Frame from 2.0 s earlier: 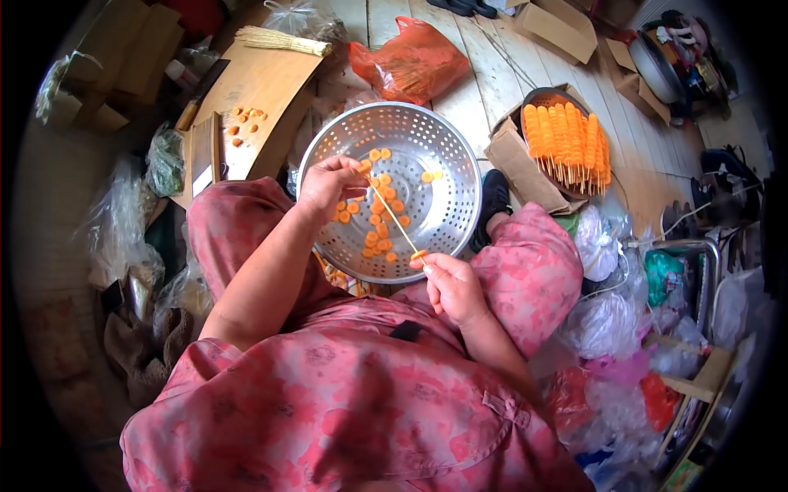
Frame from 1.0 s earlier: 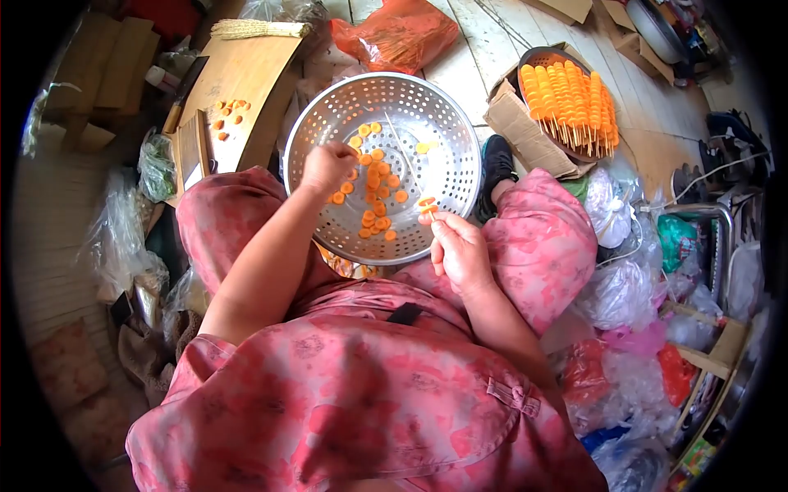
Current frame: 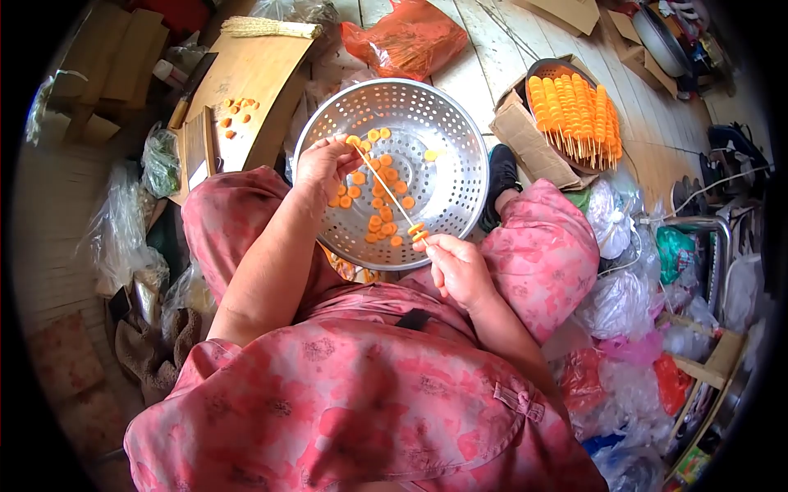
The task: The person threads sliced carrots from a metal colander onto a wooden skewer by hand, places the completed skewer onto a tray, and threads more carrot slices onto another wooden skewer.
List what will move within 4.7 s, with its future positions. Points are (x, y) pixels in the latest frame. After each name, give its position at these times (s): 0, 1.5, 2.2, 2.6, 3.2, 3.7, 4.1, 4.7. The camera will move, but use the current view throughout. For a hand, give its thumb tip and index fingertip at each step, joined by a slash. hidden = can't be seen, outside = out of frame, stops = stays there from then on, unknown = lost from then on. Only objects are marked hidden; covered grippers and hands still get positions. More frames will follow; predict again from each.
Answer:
wooden skewer with carrot slices: (394, 200) (407, 192) (391, 203) (393, 203) (410, 204) (409, 196) (394, 209) (388, 204)
round carrot slice: (352, 141) (421, 212) (408, 225) (410, 226) hidden hidden hidden hidden
round carrot slice: hidden hidden (346, 147) (353, 147) (417, 212) (415, 207) (404, 222) (403, 223)
left hand: (348, 141)/(349, 138) (359, 194)/(352, 190) (347, 149)/(347, 146) (350, 149)/(349, 144) (411, 207)/(413, 207) (341, 190)/(338, 189) (355, 179)/(352, 179) (343, 146)/(339, 146)

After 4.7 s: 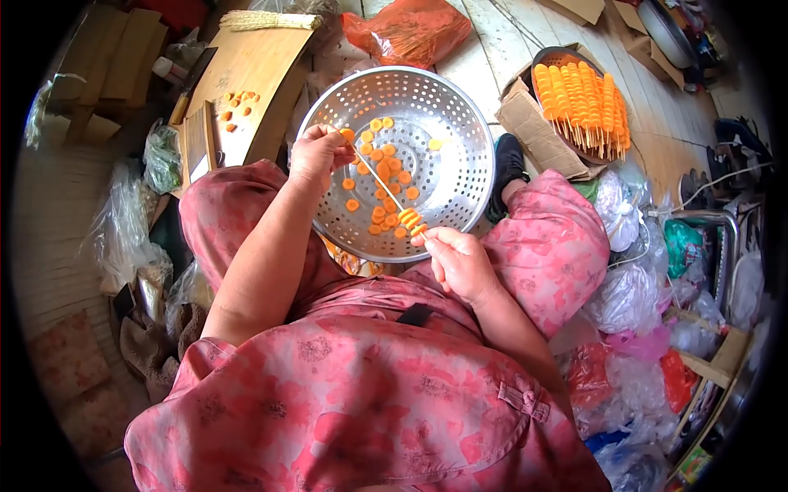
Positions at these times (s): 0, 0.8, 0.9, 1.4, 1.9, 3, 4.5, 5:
wooden skewer with carrot slices: (390, 194) (419, 185) (413, 185) (410, 195) (393, 191) (418, 188) (408, 189) (422, 188)
round carrot slice: (346, 135) (422, 188) (418, 190) (415, 200) (405, 206) hidden hidden hidden
round carrot slice: hidden hidden hidden hidden (349, 133) (418, 188) (415, 199) hidden
round carrot slice: hidden hidden hidden hidden hidden hidden (369, 130) (421, 185)
left hand: (344, 136)/(340, 136) (393, 191)/(391, 189) (382, 205)/(375, 201) (374, 183)/(370, 178) (347, 135)/(346, 133) (402, 180)/(405, 180) (366, 132)/(364, 129) (414, 182)/(412, 180)
right hand: (431, 240)/(418, 247) (441, 225)/(428, 228) (440, 225)/(427, 228) (440, 234)/(426, 237) (436, 240)/(421, 245) (443, 223)/(429, 227) (443, 238)/(429, 242) (448, 228)/(432, 231)

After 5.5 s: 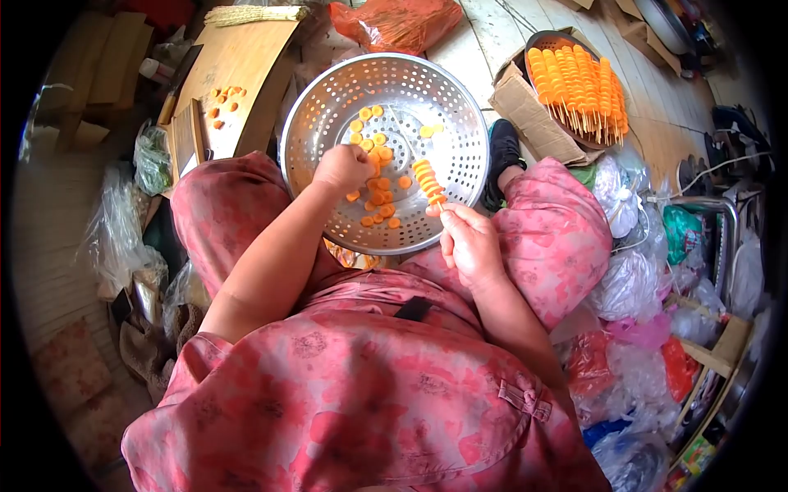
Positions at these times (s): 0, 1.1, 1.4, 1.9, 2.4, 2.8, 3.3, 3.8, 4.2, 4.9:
wooden skewer with carrot slices: (422, 170) (405, 175) (400, 176) (412, 176) (420, 171) (394, 178) (393, 180) (406, 175) (422, 167) (409, 176)
round carrot slice: (421, 165) (407, 175) (403, 178) hidden hidden hidden hidden hidden hidden hidden
round carrot slice: hidden (348, 119) (374, 136) (410, 171) (417, 165) (397, 180) (396, 181) hidden hidden hidden
round carrot slice: hidden hidden hidden hidden hidden (358, 127) (353, 126) (404, 170) (418, 159) (406, 168)
left hand: (374, 165)/(369, 162) (342, 119)/(343, 117) (369, 136)/(367, 132) (401, 164)/(401, 163) (379, 203)/(373, 197) (360, 137)/(357, 134) (348, 126)/(347, 123) (395, 163)/(397, 165) (387, 165)/(386, 165) (386, 177)/(385, 174)

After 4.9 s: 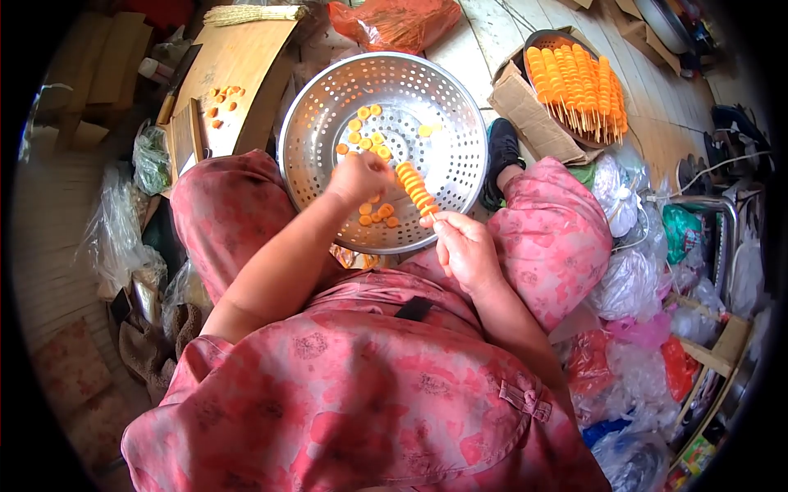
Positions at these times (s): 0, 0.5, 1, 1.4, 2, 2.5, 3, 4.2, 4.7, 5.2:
wooden skewer with carrot slices: (408, 175) (389, 172) (392, 175) (404, 172) (425, 168) (395, 171) (393, 173) (417, 168) (410, 171) (401, 172)
round carrot slice: (404, 167) (389, 172) (391, 173) hidden hidden hidden hidden hidden hidden hidden
round carrot slice: hidden (345, 117) (355, 123) (398, 160) (418, 153) (392, 166) (389, 168) hidden hidden hidden
round carrot slice: hidden hidden hidden hidden hidden (360, 118) (353, 120) (409, 155) (403, 159) (395, 162)
left hand: (384, 176)/(383, 173) (340, 118)/(342, 115) (351, 127)/(349, 124) (389, 155)/(390, 156) (398, 181)/(395, 174) (355, 123)/(359, 118) (350, 120)/(349, 118) (389, 186)/(385, 185) (392, 214)/(390, 207) (386, 215)/(397, 203)

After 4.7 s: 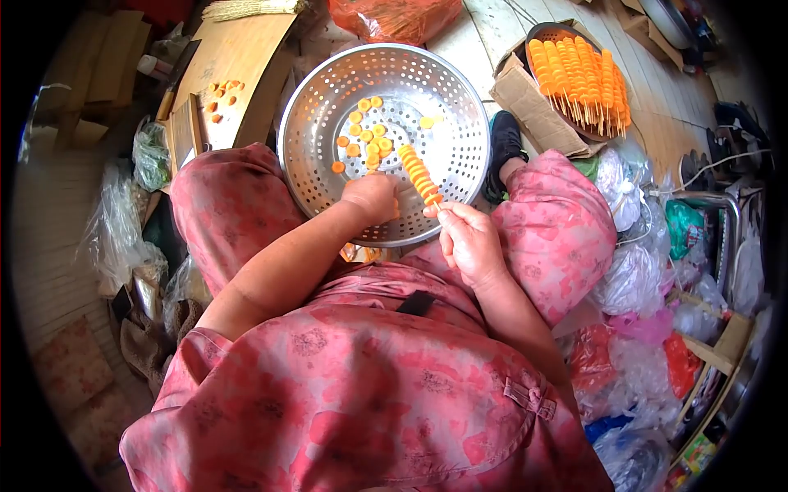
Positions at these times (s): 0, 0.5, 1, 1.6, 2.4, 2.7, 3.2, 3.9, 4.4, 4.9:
wooden skewer with carrot slices: (411, 162) (402, 163) (393, 163) (396, 164) (415, 159) (412, 162) (408, 164) (405, 158) (413, 159) (399, 168)
round carrot slice: (404, 150) (396, 153) (388, 156) (389, 155) hidden hidden hidden hidden hidden hidden
round carrot slice: hidden hidden (357, 113) (362, 117) (406, 145) (403, 149) (400, 151) (395, 142) (403, 141) (389, 154)
left hand: (393, 207)/(391, 199) (388, 208)/(398, 195) (351, 117)/(353, 112) (361, 120)/(358, 118) (374, 174)/(373, 175) (365, 196)/(365, 193) (368, 191)/(367, 188) (351, 119)/(351, 116) (386, 200)/(376, 194) (373, 146)/(372, 142)

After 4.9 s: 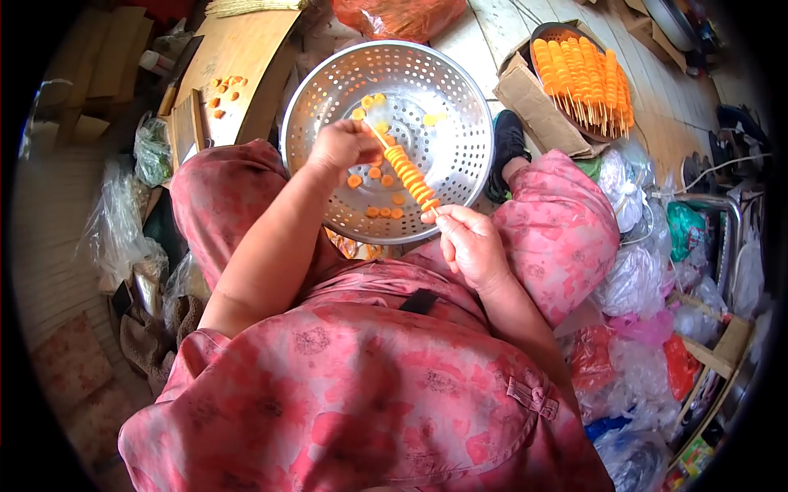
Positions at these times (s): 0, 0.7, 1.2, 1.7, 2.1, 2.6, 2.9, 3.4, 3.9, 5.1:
wooden skewer with carrot slices: (403, 165) (397, 168) (408, 164) (425, 152) (421, 155) (400, 161) (399, 163) (406, 164) (413, 159) (414, 160)
round carrot slice: hidden (353, 111) (391, 138) (413, 132) (410, 137) (388, 144) (387, 147) hidden hidden hidden
round carrot slice: hidden hidden hidden hidden hidden (361, 108) (358, 107) (376, 122) (399, 137) (403, 141)
left hand: (376, 142)/(375, 139) (353, 113)/(349, 107) (384, 134)/(385, 135) (370, 120)/(370, 120) (376, 148)/(365, 146) (360, 113)/(357, 108) (354, 109)/(352, 103) (371, 118)/(373, 117) (389, 129)/(392, 129) (380, 145)/(379, 139)
right hand: (443, 217)/(428, 220) (438, 219)/(425, 226) (444, 215)/(429, 220) (452, 204)/(437, 207) (450, 207)/(436, 210) (440, 216)/(426, 219) (440, 217)/(426, 221) (444, 217)/(430, 222) (446, 211)/(432, 215) (446, 211)/(432, 215)

